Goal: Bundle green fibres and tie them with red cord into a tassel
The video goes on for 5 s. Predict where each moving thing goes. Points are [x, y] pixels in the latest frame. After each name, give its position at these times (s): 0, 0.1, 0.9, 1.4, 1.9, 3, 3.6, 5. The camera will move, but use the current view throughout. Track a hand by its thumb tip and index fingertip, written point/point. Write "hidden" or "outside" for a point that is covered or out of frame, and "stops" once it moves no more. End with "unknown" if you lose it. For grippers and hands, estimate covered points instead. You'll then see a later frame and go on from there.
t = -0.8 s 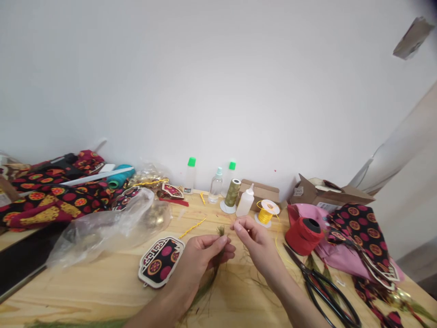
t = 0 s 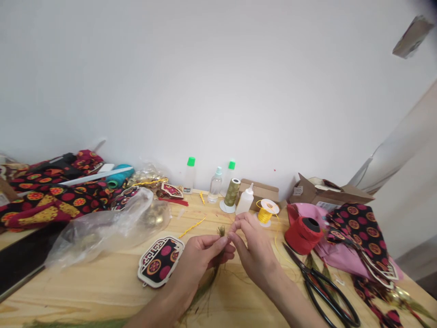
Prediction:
bundle of green fibres: [214, 271] [214, 271] [217, 271] [214, 263] [175, 231] [202, 266] stops
left hand: [229, 238]/[235, 242] [229, 238]/[235, 244] [232, 242]/[235, 262] [228, 234]/[232, 236] [175, 206]/[172, 195] [211, 227]/[215, 224] [214, 227]/[217, 226] [213, 229]/[218, 228]
right hand: [234, 233]/[232, 237] [235, 231]/[233, 236] [231, 233]/[232, 242] [234, 230]/[224, 228] [245, 281]/[237, 283] [275, 285]/[270, 290] [250, 297]/[244, 298] [247, 322]/outside

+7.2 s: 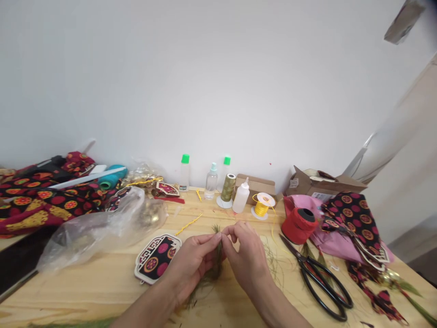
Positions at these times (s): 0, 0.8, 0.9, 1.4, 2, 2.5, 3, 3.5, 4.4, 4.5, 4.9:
bundle of green fibres: [218, 259] [216, 263] [217, 263] [219, 253] [189, 244] [198, 249] [200, 255] [199, 256] [211, 262] stops
left hand: [223, 235]/[232, 239] [229, 239]/[230, 257] [230, 240]/[231, 257] [227, 233]/[228, 235] [183, 214]/[183, 206] [197, 219]/[201, 213] [207, 225]/[212, 221] [213, 224]/[216, 226] [225, 232]/[227, 243] stops
right hand: [226, 235]/[224, 242] [230, 232]/[229, 240] [230, 232]/[229, 242] [234, 227]/[222, 226] [240, 247]/[232, 246] [260, 260]/[252, 262] [235, 244]/[238, 249] [238, 239]/[238, 242] [232, 234]/[230, 235] [236, 232]/[233, 232] [235, 231]/[231, 236]

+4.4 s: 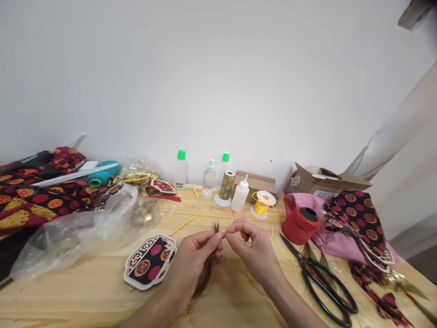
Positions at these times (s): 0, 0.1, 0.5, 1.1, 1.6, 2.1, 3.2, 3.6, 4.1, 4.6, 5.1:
bundle of green fibres: [207, 267] [207, 267] [207, 268] [211, 273] [211, 262] [214, 259] [213, 259] [215, 261] [223, 268] [198, 252] [194, 245]
left hand: [223, 234]/[225, 246] [223, 235]/[226, 244] [224, 236]/[225, 246] [230, 243]/[231, 257] [221, 233]/[227, 230] [220, 232]/[228, 234] [220, 230]/[223, 248] [223, 234]/[223, 254] [235, 248]/[235, 270] [190, 213]/[195, 208] [193, 218]/[195, 213]
right hand: [230, 235]/[228, 236] [234, 234]/[231, 233] [233, 233]/[229, 237] [231, 232]/[229, 240] [218, 243]/[207, 242] [224, 237]/[212, 266] [218, 240]/[214, 270] [227, 236]/[224, 235] [238, 224]/[231, 230] [215, 293]/[204, 297] [273, 290]/[270, 295]

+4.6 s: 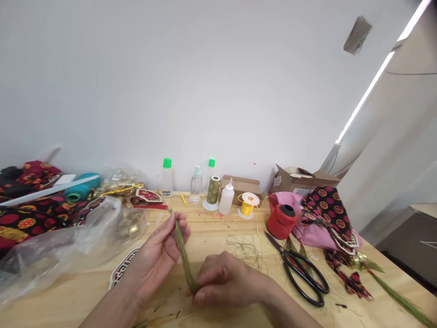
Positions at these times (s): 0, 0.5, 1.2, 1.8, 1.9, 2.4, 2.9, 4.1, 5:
left hand: [176, 220]/[181, 214] [179, 225]/[181, 219] [188, 229]/[189, 225] [189, 229]/[191, 226] [189, 229]/[190, 226] [190, 229]/[192, 226] [188, 230]/[191, 226] [183, 225]/[186, 222] [186, 227]/[188, 225]
right hand: [201, 291]/[191, 298] [257, 284]/[254, 289] [254, 259]/[254, 267] [236, 279]/[238, 285] [226, 281]/[228, 287] [236, 319]/[230, 276] [229, 303]/[226, 264] [235, 302]/[223, 280] outside/[214, 315]

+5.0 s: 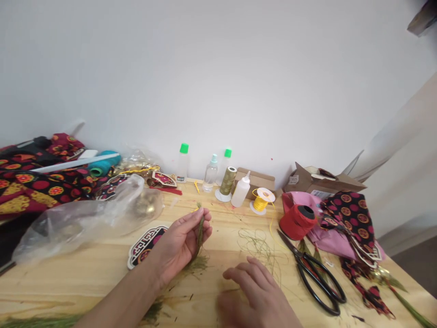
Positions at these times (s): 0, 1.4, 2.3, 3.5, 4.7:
right hand: [225, 319]/[227, 303] [228, 327]/[226, 292] [228, 322]/[226, 295] outside/[222, 292] [218, 278]/[221, 280]

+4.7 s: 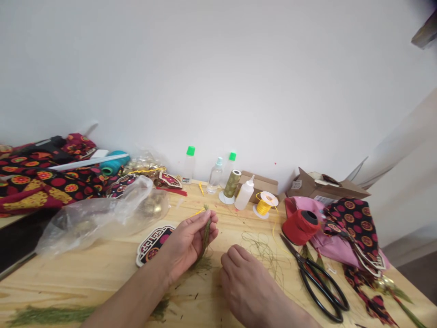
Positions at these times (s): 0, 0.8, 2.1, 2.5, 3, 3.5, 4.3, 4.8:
bundle of green fibres: [206, 239] [219, 253] [219, 257] [220, 259] [226, 254] [209, 216] [218, 248] [218, 248]
left hand: [209, 214]/[213, 213] [230, 227]/[235, 230] [235, 231]/[233, 250] [237, 237]/[235, 254] [238, 234]/[239, 242] [200, 183]/[214, 176] [223, 233]/[225, 230] [224, 233]/[225, 231]
right hand: [222, 279]/[225, 281] [236, 232]/[235, 240] [239, 231]/[233, 226] [237, 233]/[231, 237] [245, 232]/[231, 218] [248, 254]/[235, 253] [258, 231]/[255, 234] [261, 256]/[262, 257]

